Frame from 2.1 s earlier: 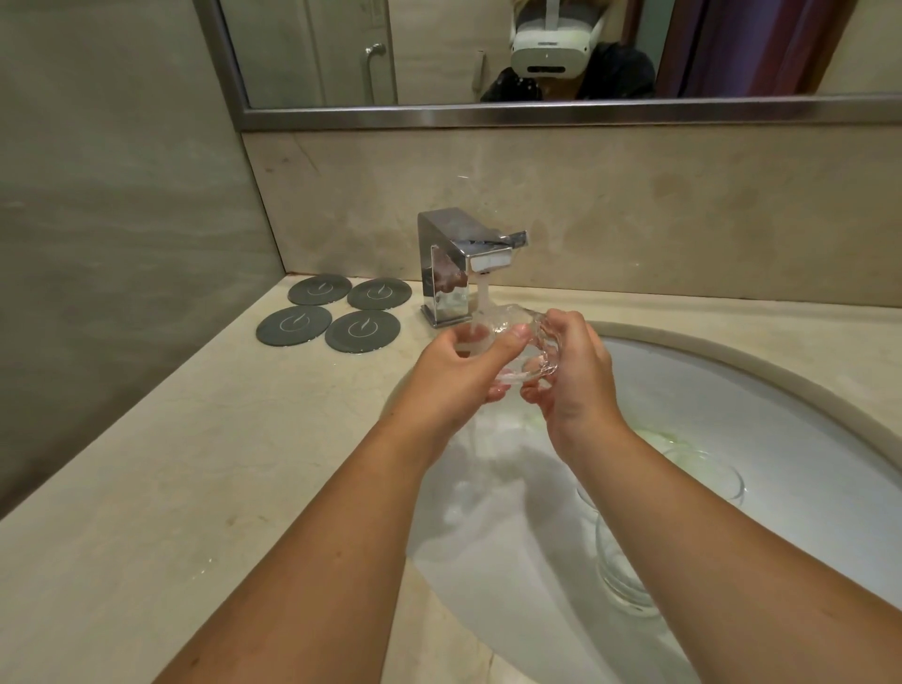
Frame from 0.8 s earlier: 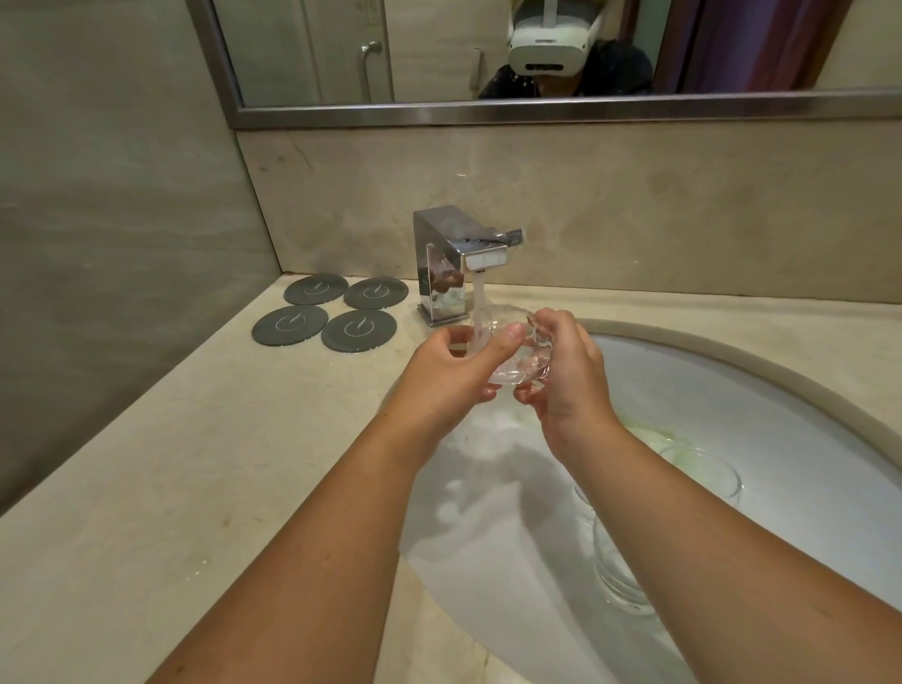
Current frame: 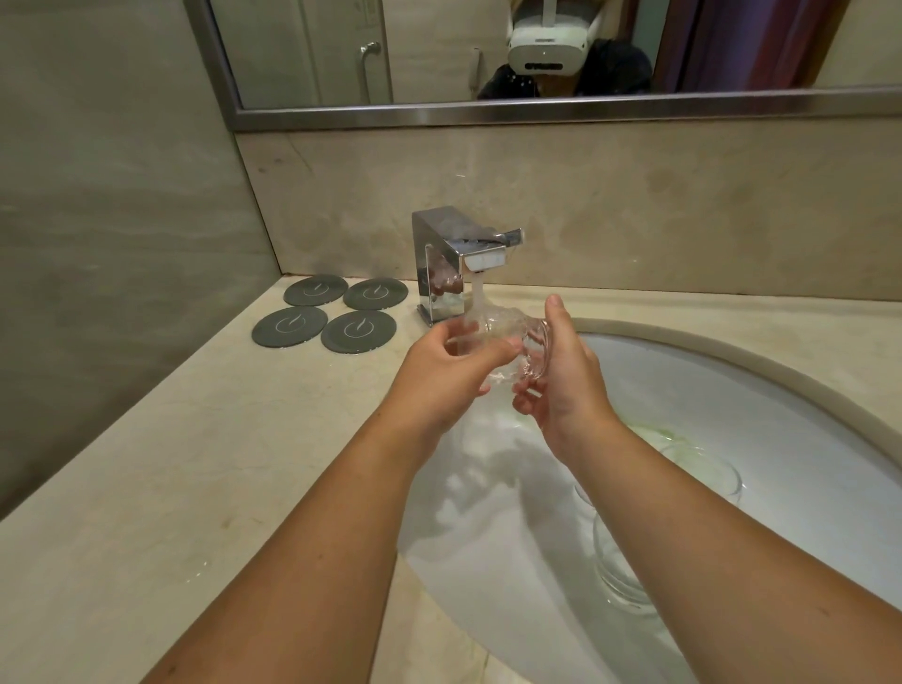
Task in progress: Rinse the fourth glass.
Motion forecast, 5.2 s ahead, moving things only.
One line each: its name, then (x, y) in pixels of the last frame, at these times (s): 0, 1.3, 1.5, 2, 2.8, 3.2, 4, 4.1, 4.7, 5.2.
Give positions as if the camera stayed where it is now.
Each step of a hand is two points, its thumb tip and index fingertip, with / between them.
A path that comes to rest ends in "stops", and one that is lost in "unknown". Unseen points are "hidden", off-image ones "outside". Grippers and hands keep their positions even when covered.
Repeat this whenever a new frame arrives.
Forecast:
left hand: (524, 343)/(489, 323) (530, 340)/(488, 320) (530, 351)/(492, 311) (533, 345)/(488, 316) (523, 354)/(500, 349) (514, 360)/(495, 348) (530, 349)/(494, 315) (529, 355)/(490, 306) (535, 350)/(487, 307) (534, 332)/(494, 318)
right hand: (545, 299)/(512, 329) (537, 303)/(508, 329) (536, 312)/(515, 338) (540, 310)/(512, 336) (538, 305)/(545, 307) (533, 301)/(542, 303) (541, 303)/(518, 327) (542, 302)/(516, 334) (543, 302)/(518, 333) (537, 315)/(521, 322)

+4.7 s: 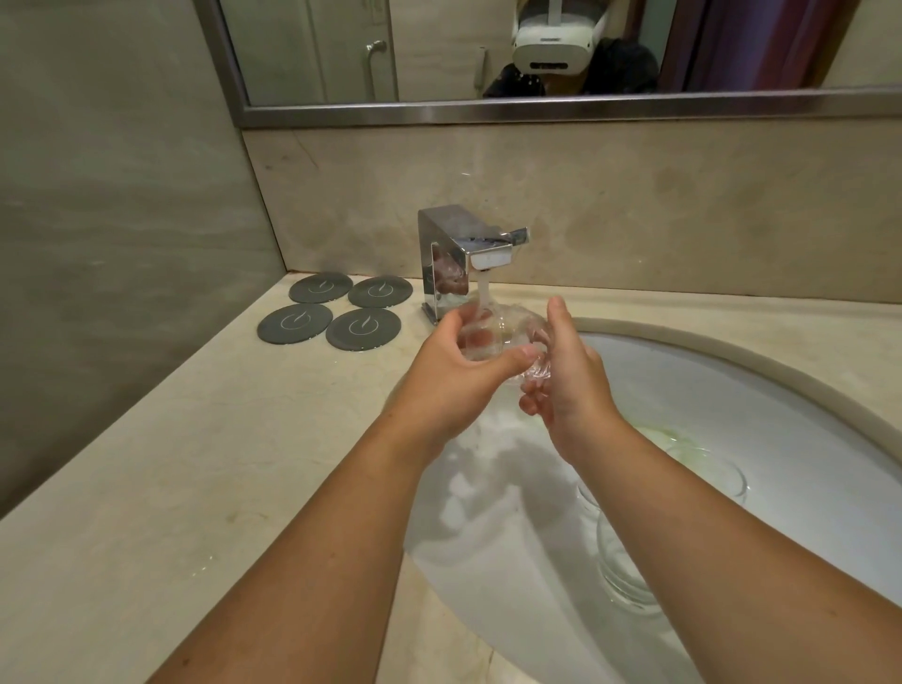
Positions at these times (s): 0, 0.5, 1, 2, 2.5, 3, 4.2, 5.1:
left hand: (541, 349)/(493, 305) (540, 330)/(500, 317) (537, 324)/(492, 320) (528, 355)/(494, 310) (526, 340)/(494, 323) (528, 325)/(490, 322) (533, 339)/(483, 306) (528, 326)/(488, 324)
right hand: (549, 301)/(523, 332) (542, 315)/(526, 321) (544, 316)/(529, 327) (543, 309)/(518, 336) (541, 316)/(523, 325) (535, 310)/(529, 319) (527, 316)/(516, 329) (545, 311)/(535, 318)

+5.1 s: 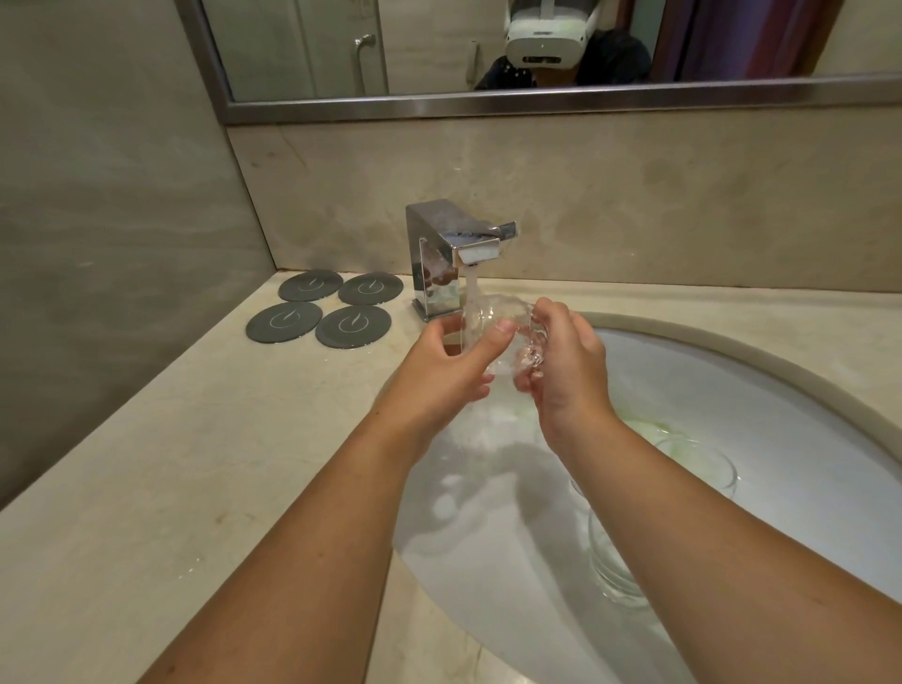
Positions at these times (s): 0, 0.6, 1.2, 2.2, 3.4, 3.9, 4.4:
left hand: (517, 321)/(479, 319) (526, 349)/(484, 299) (516, 329)/(473, 304) (520, 330)/(484, 308) (504, 332)/(471, 303) (483, 309)/(478, 320) (515, 343)/(459, 287)
right hand: (535, 305)/(526, 313) (532, 306)/(517, 320) (539, 297)/(507, 321) (521, 307)/(516, 320) (526, 297)/(500, 324) (507, 300)/(521, 295) (511, 303)/(495, 327)

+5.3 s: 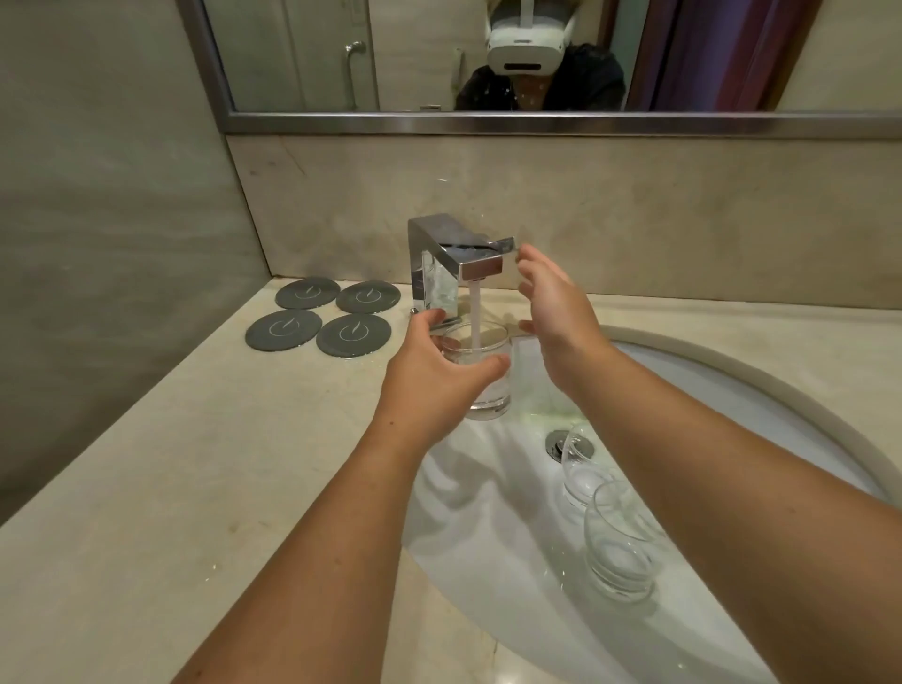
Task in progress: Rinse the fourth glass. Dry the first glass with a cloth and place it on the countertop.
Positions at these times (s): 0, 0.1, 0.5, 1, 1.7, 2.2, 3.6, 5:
clear drinking glass: (479, 369) (477, 368) (477, 366) (488, 393) (522, 483) (535, 512) (533, 520) (758, 420)
left hand: (507, 352)/(445, 304) (504, 352)/(443, 304) (504, 352)/(444, 304) (476, 360)/(492, 372) (543, 533)/(505, 441) (564, 530)/(524, 457) (555, 550)/(543, 464) (823, 413)/(728, 379)
right hand: (523, 267)/(517, 244) (522, 261)/(506, 242) (520, 263)/(508, 246) (510, 370)/(499, 389) (530, 435)/(532, 428) (630, 439)/(617, 418) (813, 538)/(773, 478) outside

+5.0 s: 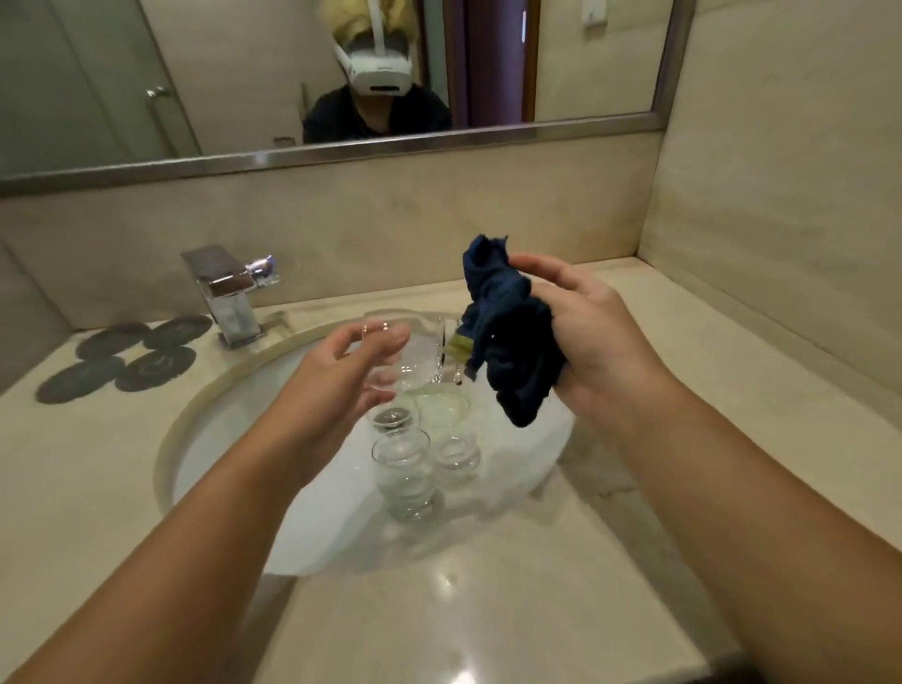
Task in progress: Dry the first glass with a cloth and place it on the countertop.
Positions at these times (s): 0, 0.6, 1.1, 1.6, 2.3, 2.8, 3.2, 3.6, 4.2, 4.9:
clear drinking glass: (411, 353) (398, 345) (416, 350) (436, 365) (435, 348) (416, 368) (394, 377) (402, 360) (410, 361) (424, 344)
dark blue cloth: (510, 331) (450, 344) (458, 358) (471, 379) (479, 354) (458, 340) (435, 340) (452, 352) (455, 350) (467, 352)
left hand: (423, 336)/(406, 330) (398, 337)/(395, 324) (407, 344)/(406, 318) (422, 368)/(433, 337) (442, 383)/(418, 337) (429, 388)/(411, 340) (402, 332)/(417, 389) (417, 375)/(393, 305) (420, 354)/(403, 319) (423, 352)/(414, 342)
right hand: (512, 293)/(506, 266) (462, 289)/(437, 269) (470, 292)/(435, 291) (471, 303)/(429, 319) (501, 285)/(466, 288) (470, 284)/(439, 290) (401, 346)/(409, 302) (428, 321)/(435, 291) (439, 307)/(445, 296) (476, 287)/(468, 290)

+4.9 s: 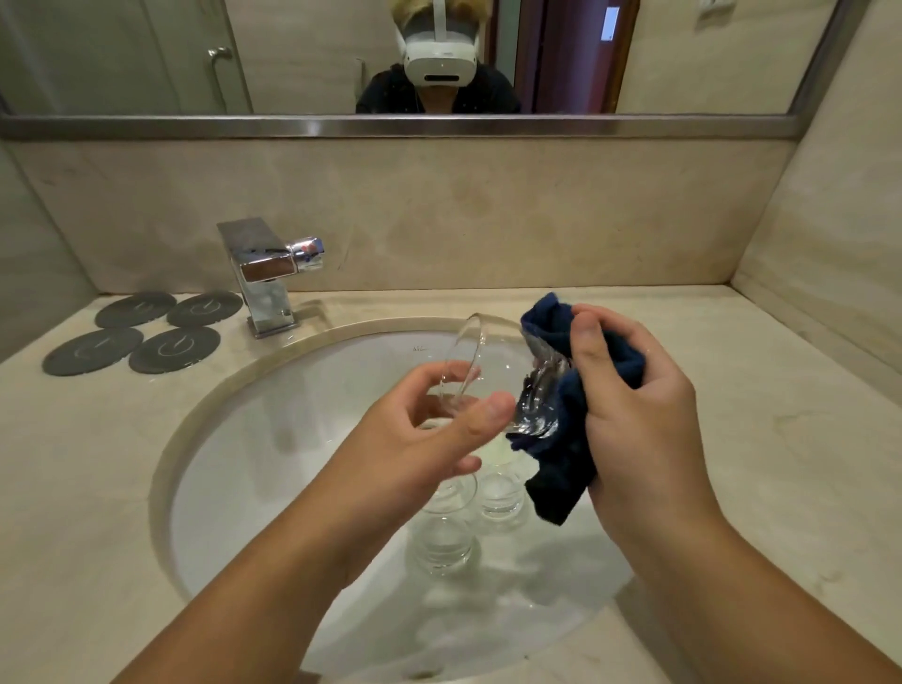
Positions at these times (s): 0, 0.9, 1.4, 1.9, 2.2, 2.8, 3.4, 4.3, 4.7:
clear drinking glass: (505, 381) (473, 392) (501, 390) (493, 385) (506, 375) (507, 369) stops
dark blue cloth: (567, 403) (527, 407) (539, 424) (533, 413) (539, 423) (538, 417) stops
left hand: (509, 398)/(485, 371) (485, 348)/(442, 362) (518, 393)/(479, 355) (519, 397)/(459, 349) (497, 368)/(467, 346) (511, 377)/(479, 345) (501, 393)/(468, 343) (496, 375)/(457, 333) (516, 379)/(471, 342)
right hand: (582, 315)/(568, 316) (555, 319)/(513, 288) (564, 340)/(513, 320) (561, 335)/(530, 297) (568, 343)/(524, 321) (573, 335)/(535, 306) (570, 338)/(529, 314) (567, 331)/(543, 296) (567, 333)/(534, 301)

